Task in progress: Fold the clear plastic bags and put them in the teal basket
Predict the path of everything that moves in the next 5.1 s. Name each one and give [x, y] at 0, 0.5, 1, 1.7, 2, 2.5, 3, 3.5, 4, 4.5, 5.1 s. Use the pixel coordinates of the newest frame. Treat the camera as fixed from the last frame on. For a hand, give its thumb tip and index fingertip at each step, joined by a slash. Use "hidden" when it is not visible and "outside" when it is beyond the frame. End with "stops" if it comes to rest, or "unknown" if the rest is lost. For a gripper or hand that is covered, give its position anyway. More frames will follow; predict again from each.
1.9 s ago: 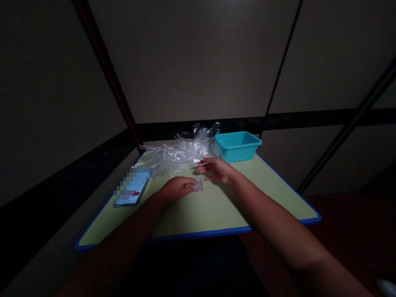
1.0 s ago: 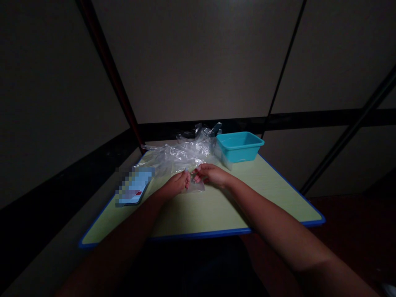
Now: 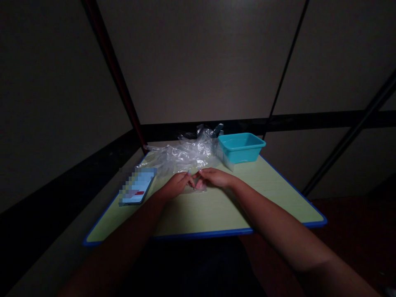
small folded clear plastic bag: [196, 183] [195, 183] [195, 183] [203, 183] [204, 184] [203, 185] [202, 184] [201, 185] [205, 185] stops
left hand: [192, 173]/[195, 187] [193, 175]/[194, 189] [179, 161]/[186, 178] [197, 180]/[197, 186] [200, 189]/[199, 190] [199, 184]/[200, 189] [192, 174]/[196, 173] [181, 164]/[185, 164] [201, 185]/[203, 179] [199, 182]/[201, 180] [201, 187]/[204, 187]
right hand: [196, 170]/[192, 180] [195, 172]/[192, 180] [195, 173]/[192, 179] [209, 159]/[201, 173] [211, 158]/[203, 170] [209, 162]/[203, 178] [212, 159]/[205, 174] [210, 160]/[205, 175] stops

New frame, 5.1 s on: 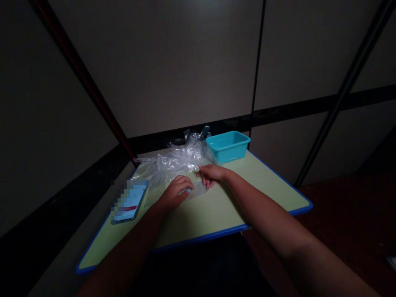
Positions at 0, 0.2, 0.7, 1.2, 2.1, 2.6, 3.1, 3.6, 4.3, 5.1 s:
small folded clear plastic bag: [196, 188] [198, 189] [195, 187] [187, 189] [189, 189] [190, 190] [189, 192] [189, 193] [189, 191] [189, 190]
left hand: [191, 192]/[196, 192] [192, 194]/[197, 194] [189, 192]/[197, 194] [171, 176]/[189, 188] [183, 175]/[187, 179] [188, 181]/[189, 179] [189, 184]/[188, 174] [189, 182]/[188, 173] [187, 186]/[186, 172] [183, 177]/[185, 174]
right hand: [198, 165]/[197, 178] [198, 165]/[197, 178] [193, 165]/[195, 176] [189, 170]/[188, 179] [186, 174]/[184, 185] [190, 168]/[191, 172] [189, 183]/[186, 180] [191, 186]/[189, 182] [195, 184]/[189, 184] [191, 187]/[189, 184]

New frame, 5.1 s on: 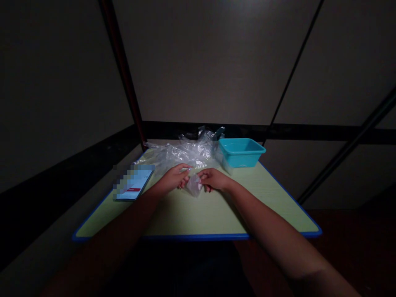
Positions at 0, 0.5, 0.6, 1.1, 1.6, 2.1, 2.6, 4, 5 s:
small folded clear plastic bag: [194, 186] [198, 187] [198, 188] [203, 192] [207, 194] [202, 192] [201, 192] [195, 190] [196, 191]
left hand: [193, 171]/[193, 169] [185, 162]/[190, 167] [185, 161]/[191, 169] [188, 164]/[195, 177] [191, 166]/[195, 184] [197, 175]/[195, 189] [199, 187]/[195, 190] [192, 185]/[186, 189] [190, 199]/[184, 189]
right hand: [197, 183]/[195, 180] [203, 190]/[201, 188] [204, 191]/[202, 188] [210, 195]/[206, 196] [214, 197]/[203, 197] [203, 193]/[204, 190] [200, 190]/[201, 190] [204, 186]/[199, 182] [196, 186]/[198, 183]

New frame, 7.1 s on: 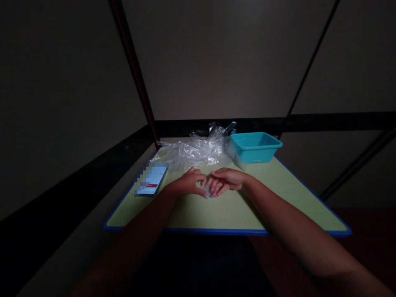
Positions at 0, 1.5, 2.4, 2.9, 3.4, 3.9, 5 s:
left hand: [206, 197]/[202, 188] [211, 178]/[214, 191] [206, 195]/[205, 184] [205, 195]/[205, 184] [205, 196]/[210, 181] [204, 196]/[206, 178] [203, 195]/[200, 167]
right hand: [210, 172]/[208, 185] [212, 168]/[210, 184] [218, 188]/[218, 184] [221, 194]/[219, 184] [216, 190]/[216, 179] [203, 208]/[200, 183] [200, 193]/[198, 175]

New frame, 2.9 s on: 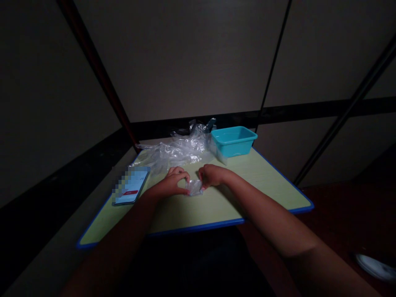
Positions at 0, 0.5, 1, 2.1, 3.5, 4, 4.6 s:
small folded clear plastic bag: [195, 187] [194, 187] [191, 189] [187, 190] hidden [187, 192] [193, 188]
left hand: [189, 194]/[189, 183] [189, 195]/[193, 180] [188, 195]/[189, 177] [187, 194]/[183, 167] [199, 186]/[208, 178] [188, 172]/[196, 165] [188, 178]/[189, 163]
right hand: [204, 191]/[202, 182] [199, 188]/[198, 177] [186, 208]/[182, 184] [182, 193]/[180, 176] unknown

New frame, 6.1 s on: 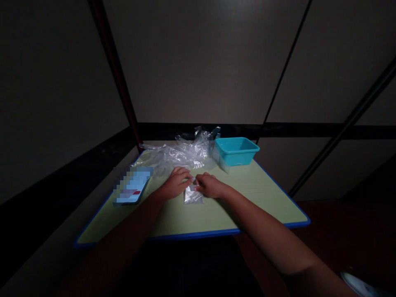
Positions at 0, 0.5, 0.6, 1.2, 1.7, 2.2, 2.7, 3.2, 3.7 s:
small folded clear plastic bag: [194, 194] [194, 187] [193, 184] [193, 172] [192, 174] [193, 176] [203, 164] [261, 141] [263, 140]
left hand: [192, 180]/[193, 180] [195, 184]/[195, 185] [194, 181]/[194, 181] [191, 172]/[192, 172] [191, 171]/[192, 172] [192, 173]/[193, 175] [189, 160]/[192, 168] [231, 153]/[228, 147] [234, 164]/[232, 163]
right hand: [195, 189]/[197, 187] [193, 181]/[200, 180] [194, 178]/[200, 177] [200, 171]/[205, 174] [195, 173]/[199, 174] [194, 175]/[200, 172] [207, 162]/[212, 165] [265, 139]/[267, 145] [268, 138]/[270, 143]

